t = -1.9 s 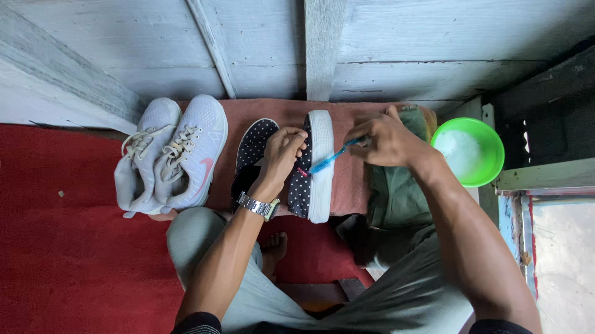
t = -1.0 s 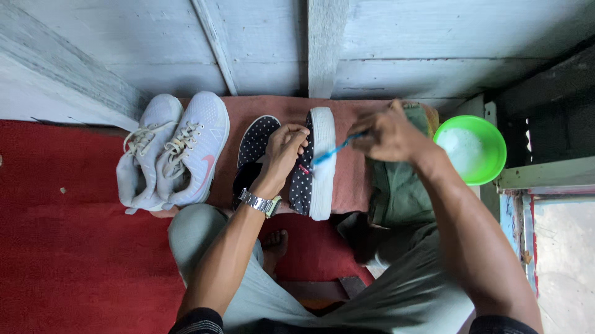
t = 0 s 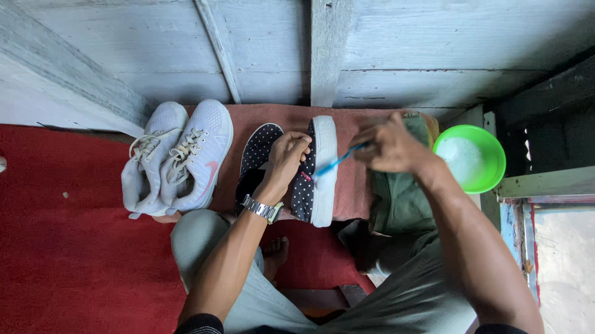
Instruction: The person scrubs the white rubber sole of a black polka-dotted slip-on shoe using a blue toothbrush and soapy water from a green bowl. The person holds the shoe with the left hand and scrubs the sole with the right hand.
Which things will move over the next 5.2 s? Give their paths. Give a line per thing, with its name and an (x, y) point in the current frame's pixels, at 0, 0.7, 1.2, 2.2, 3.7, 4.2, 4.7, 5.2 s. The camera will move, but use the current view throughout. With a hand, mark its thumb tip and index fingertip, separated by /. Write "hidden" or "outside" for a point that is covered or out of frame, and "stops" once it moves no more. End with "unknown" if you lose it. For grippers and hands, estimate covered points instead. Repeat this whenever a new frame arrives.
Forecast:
blue toothbrush: (339, 160) (336, 171) (343, 164) (344, 166) (336, 183) (344, 174) (335, 191) (342, 180)
right hand: (351, 156)/(345, 148) (345, 167)/(345, 162) (353, 157)/(354, 153) (350, 158)/(349, 153) (343, 182)/(339, 172) (350, 169)/(351, 161) (343, 184)/(346, 183) (349, 175)/(355, 172)

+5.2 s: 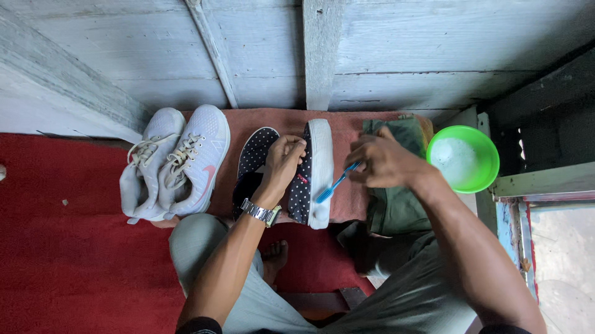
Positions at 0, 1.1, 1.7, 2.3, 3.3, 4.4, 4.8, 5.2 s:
blue toothbrush: (337, 183) (335, 189) (340, 180) (334, 185) (333, 182) (343, 156) (342, 157) (340, 161)
right hand: (344, 177)/(351, 174) (342, 184)/(343, 178) (340, 176)/(353, 174) (340, 178)/(344, 175) (339, 172)/(338, 169) (351, 152)/(351, 145) (352, 148)/(354, 144) (349, 157)/(349, 151)

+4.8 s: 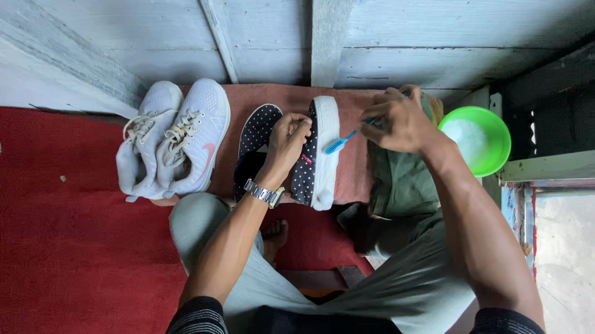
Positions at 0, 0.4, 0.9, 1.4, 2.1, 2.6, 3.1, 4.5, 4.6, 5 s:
blue toothbrush: (350, 136) (347, 141) (347, 136) (345, 140) (347, 139) (349, 125) (346, 128) (345, 104) (350, 96) (349, 101)
right hand: (360, 127)/(362, 123) (357, 137)/(357, 131) (362, 130)/(361, 126) (362, 135)/(356, 133) (364, 134)/(357, 129) (370, 120)/(365, 118) (364, 121)/(362, 122) (359, 102)/(354, 97) (369, 96)/(364, 99) (364, 98)/(363, 103)

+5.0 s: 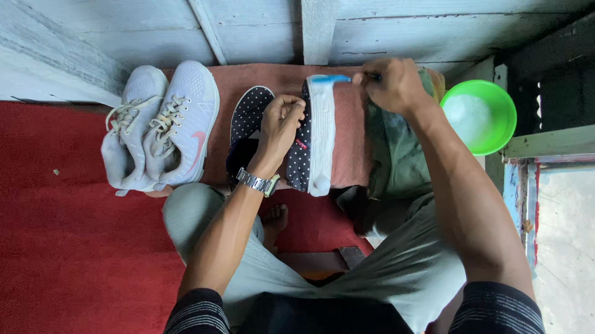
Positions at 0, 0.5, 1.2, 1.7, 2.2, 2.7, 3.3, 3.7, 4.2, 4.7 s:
blue toothbrush: (344, 79) (348, 79) (345, 95) (348, 85) (345, 97) (346, 102) (347, 99) (345, 104) (345, 102) (349, 96)
right hand: (360, 76)/(359, 81) (364, 78)/(368, 79) (352, 93)/(354, 92) (361, 79)/(362, 81) (355, 87)/(353, 84) (356, 93)/(357, 97) (359, 92)/(362, 96) (356, 96)/(355, 90) (358, 94)/(357, 93) (365, 92)/(365, 90)

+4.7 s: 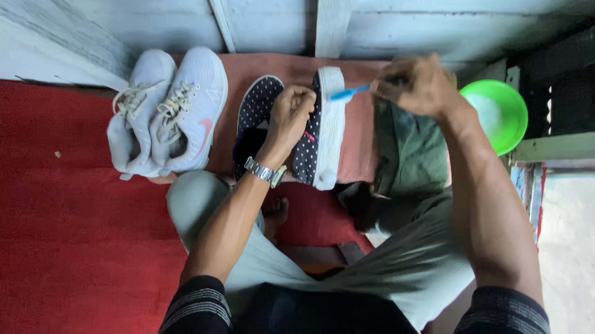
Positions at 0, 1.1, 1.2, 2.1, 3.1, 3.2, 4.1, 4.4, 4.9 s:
blue toothbrush: (360, 89) (352, 111) (359, 101) (353, 119) (362, 116) (356, 124) (359, 120) (359, 124) (347, 143)
left hand: (312, 94)/(314, 96) (312, 94)/(313, 96) (312, 94)/(314, 96) (313, 96)/(313, 97) (317, 106)/(314, 99) stops
right hand: (377, 85)/(376, 83) (364, 108)/(364, 104) (369, 98)/(372, 92) (363, 118)/(366, 112) (371, 113)/(371, 112) (366, 122)/(374, 124) (370, 117)/(374, 117) (366, 122)/(367, 114) (351, 140)/(353, 129)

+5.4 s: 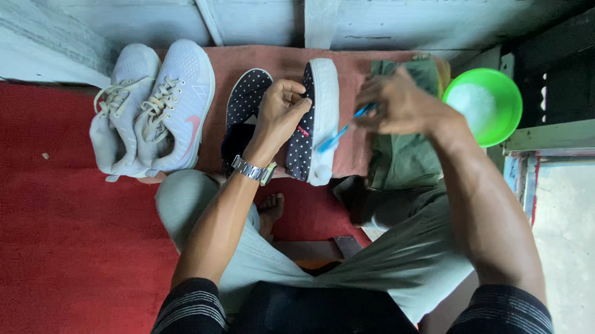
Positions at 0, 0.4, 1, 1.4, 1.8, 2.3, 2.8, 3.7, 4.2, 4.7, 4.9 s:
blue toothbrush: (344, 130) (350, 123) (341, 133) (344, 135) (351, 128) (344, 140) (343, 142) (347, 142) (336, 169) (347, 144) (337, 161)
left hand: (307, 101)/(302, 92) (308, 98)/(304, 90) (294, 103)/(286, 118) (300, 126)/(283, 144) (300, 127)/(292, 125) (302, 130)/(289, 140) (301, 130)/(280, 140) (300, 129)/(279, 138) (298, 131)/(292, 130) (300, 131)/(278, 138) (302, 129)/(280, 138)
right hand: (348, 124)/(351, 116) (361, 120)/(365, 116) (356, 130)/(356, 124) (363, 134)/(364, 127) (367, 124)/(367, 119) (360, 137)/(359, 132) (361, 138)/(358, 133) (360, 143)/(363, 136) (342, 163)/(343, 156) (360, 141)/(364, 136) (346, 159)/(347, 148)

